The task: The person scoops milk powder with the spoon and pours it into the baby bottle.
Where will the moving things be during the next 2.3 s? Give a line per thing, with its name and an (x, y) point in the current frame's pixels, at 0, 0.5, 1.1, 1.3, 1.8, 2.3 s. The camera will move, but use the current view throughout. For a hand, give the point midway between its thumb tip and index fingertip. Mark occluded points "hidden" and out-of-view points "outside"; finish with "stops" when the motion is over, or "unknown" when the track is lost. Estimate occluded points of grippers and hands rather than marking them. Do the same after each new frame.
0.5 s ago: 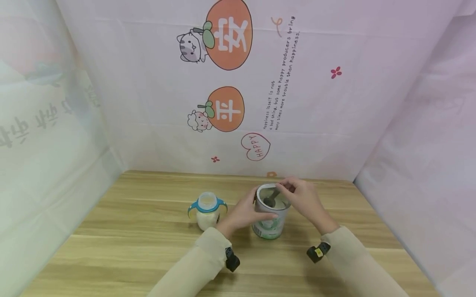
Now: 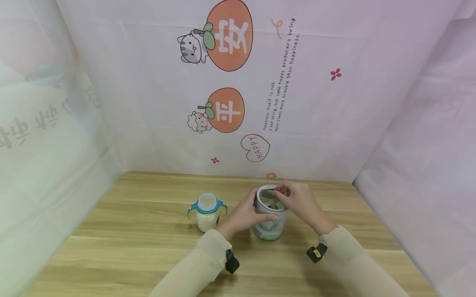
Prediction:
left hand: (277, 201) (277, 201) (277, 201) (277, 201) (279, 201) (268, 194)
right hand: (280, 191) (282, 190) (284, 188) (285, 186) (290, 187) (297, 190)

